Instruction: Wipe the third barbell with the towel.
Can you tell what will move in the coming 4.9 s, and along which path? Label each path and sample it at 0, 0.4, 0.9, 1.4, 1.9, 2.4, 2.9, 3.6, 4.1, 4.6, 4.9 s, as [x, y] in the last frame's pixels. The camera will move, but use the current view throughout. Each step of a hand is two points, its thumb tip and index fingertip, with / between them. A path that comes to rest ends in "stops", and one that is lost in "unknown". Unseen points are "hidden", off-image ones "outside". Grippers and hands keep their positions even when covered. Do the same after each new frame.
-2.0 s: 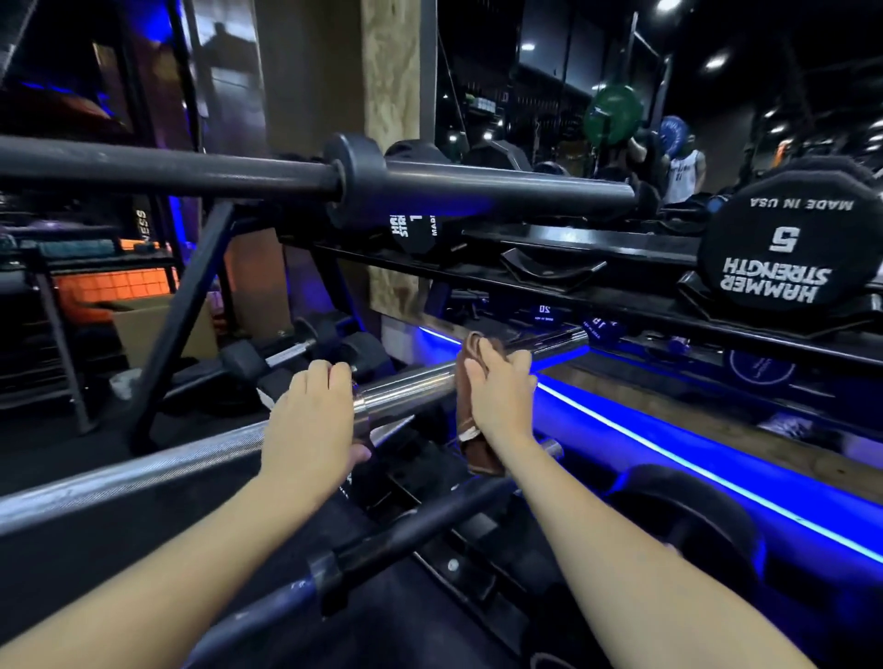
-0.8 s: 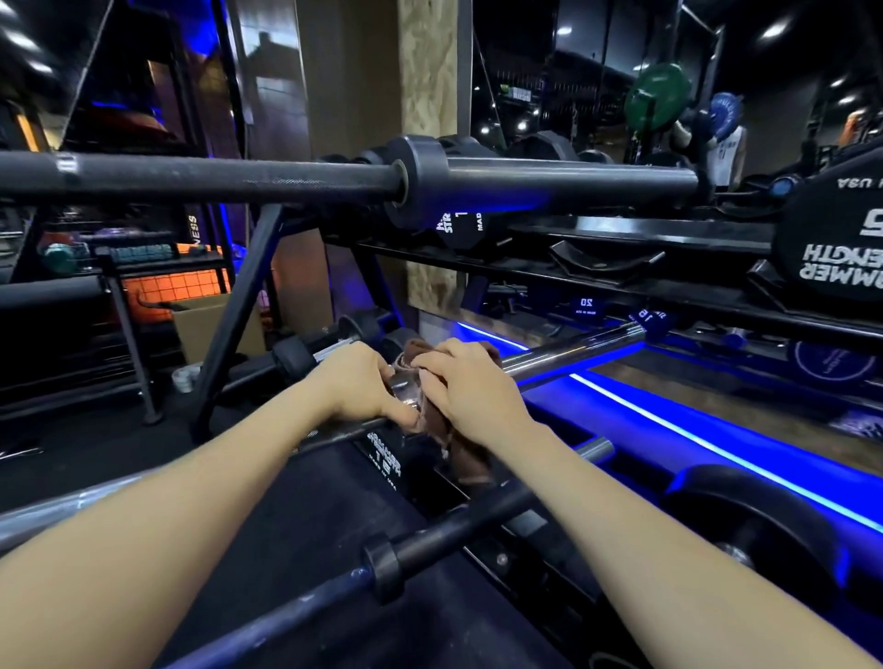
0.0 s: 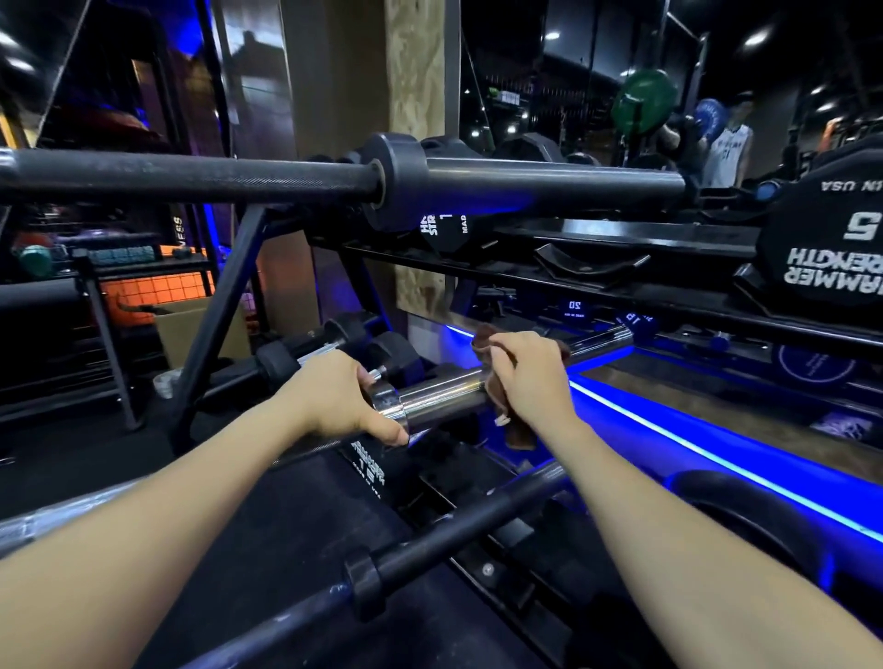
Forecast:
brown towel: [499, 390] [460, 412] [542, 372] [597, 373] [608, 388] [427, 354] [492, 384] [474, 394] [583, 380] [574, 389] [539, 405]
left hand: [409, 437]/[373, 394] [407, 440]/[371, 389] [510, 409]/[479, 354] [483, 398]/[474, 368] [499, 402]/[479, 357] [405, 443]/[379, 382] [417, 450]/[372, 400] [437, 448]/[406, 351] [488, 430]/[486, 372] [452, 446]/[460, 396] [487, 410]/[483, 355]
right hand: [498, 350]/[490, 350] [440, 366]/[434, 363] [537, 339]/[530, 334] [618, 332]/[613, 338] [640, 353]/[639, 348] [424, 373]/[423, 350] [498, 354]/[489, 347] [483, 374]/[475, 348] [600, 348]/[594, 321] [613, 358]/[624, 351] [558, 374]/[574, 351]

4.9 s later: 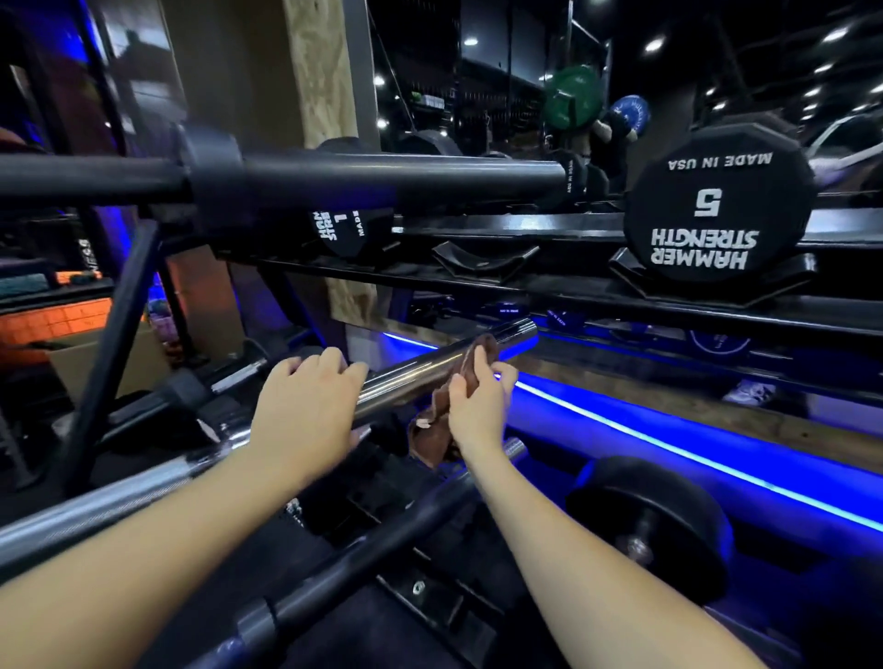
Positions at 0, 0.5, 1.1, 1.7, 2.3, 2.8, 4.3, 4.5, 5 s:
brown towel: [444, 411] [311, 481] [304, 448] [292, 457] [483, 384] [430, 416] [325, 536] [291, 503] [299, 588]
left hand: [374, 425]/[368, 366] [271, 502]/[233, 405] [267, 478]/[219, 460] [278, 482]/[249, 383] [387, 408]/[375, 364] [331, 420]/[327, 374] [214, 460]/[196, 436] [232, 445]/[227, 417] [235, 449]/[234, 445]
right hand: [459, 376]/[477, 350] [315, 437]/[308, 386] [304, 405]/[301, 385] [290, 417]/[286, 391] [508, 335]/[511, 320] [469, 368]/[499, 358] [311, 503]/[294, 456] [269, 455]/[254, 408] [285, 553]/[262, 533]

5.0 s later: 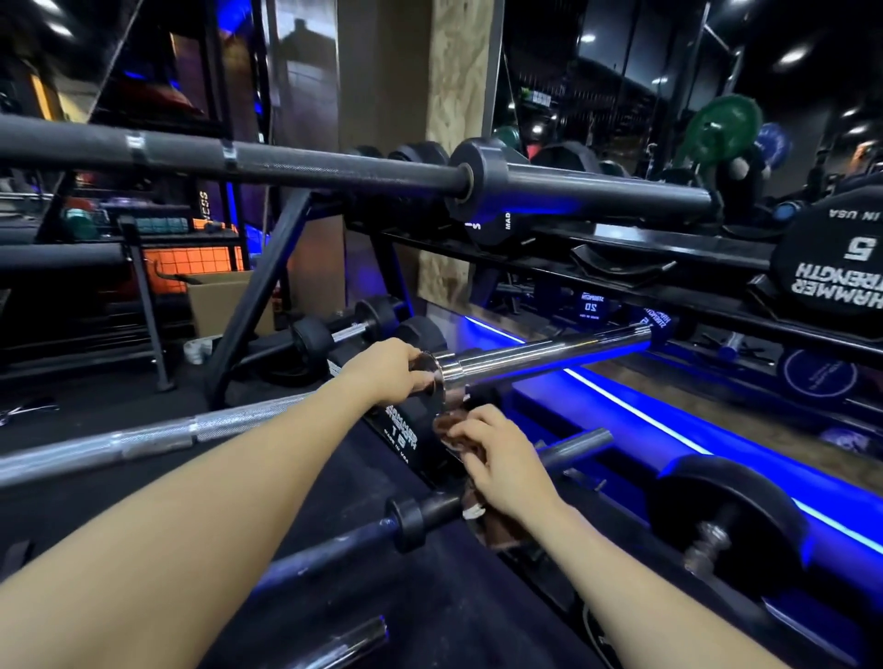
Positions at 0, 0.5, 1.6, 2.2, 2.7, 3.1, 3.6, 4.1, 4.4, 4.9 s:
brown towel: [475, 480] [473, 465] [464, 485] [488, 503] [502, 463] [492, 422] [469, 470] [453, 460] [476, 476] [483, 471]
left hand: [434, 377]/[426, 375] [441, 363]/[425, 362] [451, 360]/[431, 363] [447, 357]/[430, 366] [455, 404]/[436, 368] [466, 368]/[434, 380] [434, 354]/[439, 345] [434, 351]/[438, 346] [437, 360]/[429, 355] [444, 413]/[443, 343]
right hand: [467, 453]/[448, 439] [474, 423]/[454, 397] [456, 460]/[437, 436] [474, 463]/[454, 437] [498, 415]/[480, 384] [488, 378]/[475, 336] [465, 458]/[447, 432] [444, 433]/[436, 409] [471, 435]/[459, 407] [482, 415]/[476, 397]

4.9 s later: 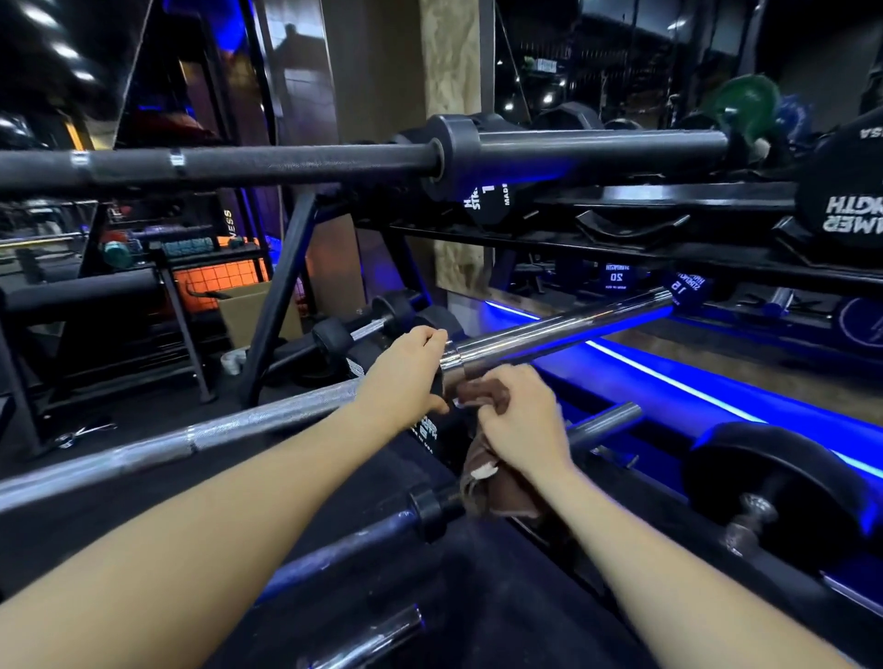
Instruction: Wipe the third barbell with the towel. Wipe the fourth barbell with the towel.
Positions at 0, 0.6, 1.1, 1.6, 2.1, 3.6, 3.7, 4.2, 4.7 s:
brown towel: [493, 458] [504, 442] [505, 413] [459, 422] [496, 461] [470, 419] [466, 429] [485, 512] [466, 489]
left hand: [449, 402]/[442, 330] [460, 394]/[435, 347] [461, 353]/[440, 378] [425, 373]/[424, 329] [464, 385]/[428, 346] [412, 414]/[429, 373] [409, 434]/[426, 392] [397, 517]/[390, 471] [440, 528]/[420, 479]
right hand: [487, 401]/[479, 382] [496, 391]/[487, 369] [502, 366]/[487, 334] [456, 409]/[432, 389] [490, 423]/[467, 395] [484, 384]/[478, 353] [476, 398]/[473, 375] [484, 473]/[475, 448] [447, 461]/[455, 435]

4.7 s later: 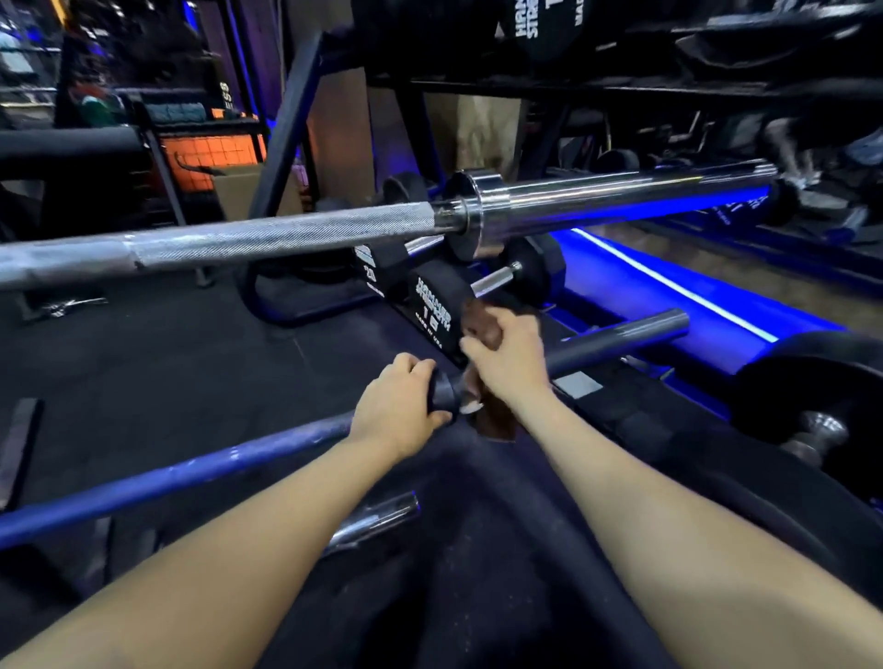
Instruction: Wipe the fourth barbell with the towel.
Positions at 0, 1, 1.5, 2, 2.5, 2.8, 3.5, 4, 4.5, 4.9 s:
brown towel: [486, 375] [469, 397] [477, 395] [494, 390] [519, 377] [485, 399] [517, 383] [502, 370] [510, 395] [488, 403]
left hand: [452, 413]/[433, 360] [451, 418]/[429, 384] [451, 417]/[431, 383] [451, 417]/[432, 381] [454, 415]/[434, 377] [453, 416]/[432, 375] [454, 415]/[430, 374] [454, 418]/[429, 378] stops
right hand: [467, 342]/[478, 315] [458, 360]/[446, 358] [456, 361]/[448, 360] [469, 359]/[488, 368] [493, 349]/[497, 354] [462, 362]/[459, 360] [488, 345]/[484, 358] [470, 374]/[459, 370] [481, 349]/[479, 340] [458, 366]/[454, 365]

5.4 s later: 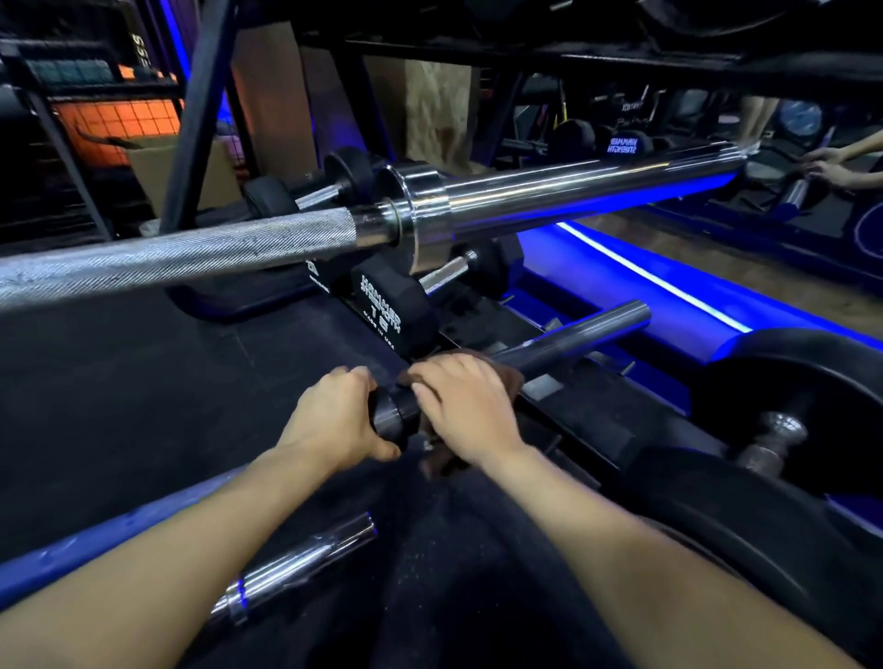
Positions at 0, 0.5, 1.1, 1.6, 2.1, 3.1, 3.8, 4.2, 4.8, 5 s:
brown towel: [450, 417] [468, 402] [496, 395] [541, 364] [599, 349] [498, 401] [447, 429] [444, 411] [460, 401] [443, 418]
left hand: [401, 450]/[376, 394] [404, 453]/[380, 387] [478, 401]/[460, 373] [493, 404]/[471, 365] [512, 393]/[495, 359] [433, 431]/[406, 354] [412, 454]/[374, 396] [420, 456]/[382, 386] [406, 444]/[386, 385] [401, 448]/[384, 392]
right hand: [416, 385]/[413, 379] [435, 380]/[427, 372] [481, 366]/[468, 345] [514, 351]/[503, 329] [598, 303]/[586, 308] [461, 370]/[460, 342] [411, 397]/[398, 366] [387, 386]/[392, 393] [409, 372]/[417, 395] [404, 375]/[412, 394]

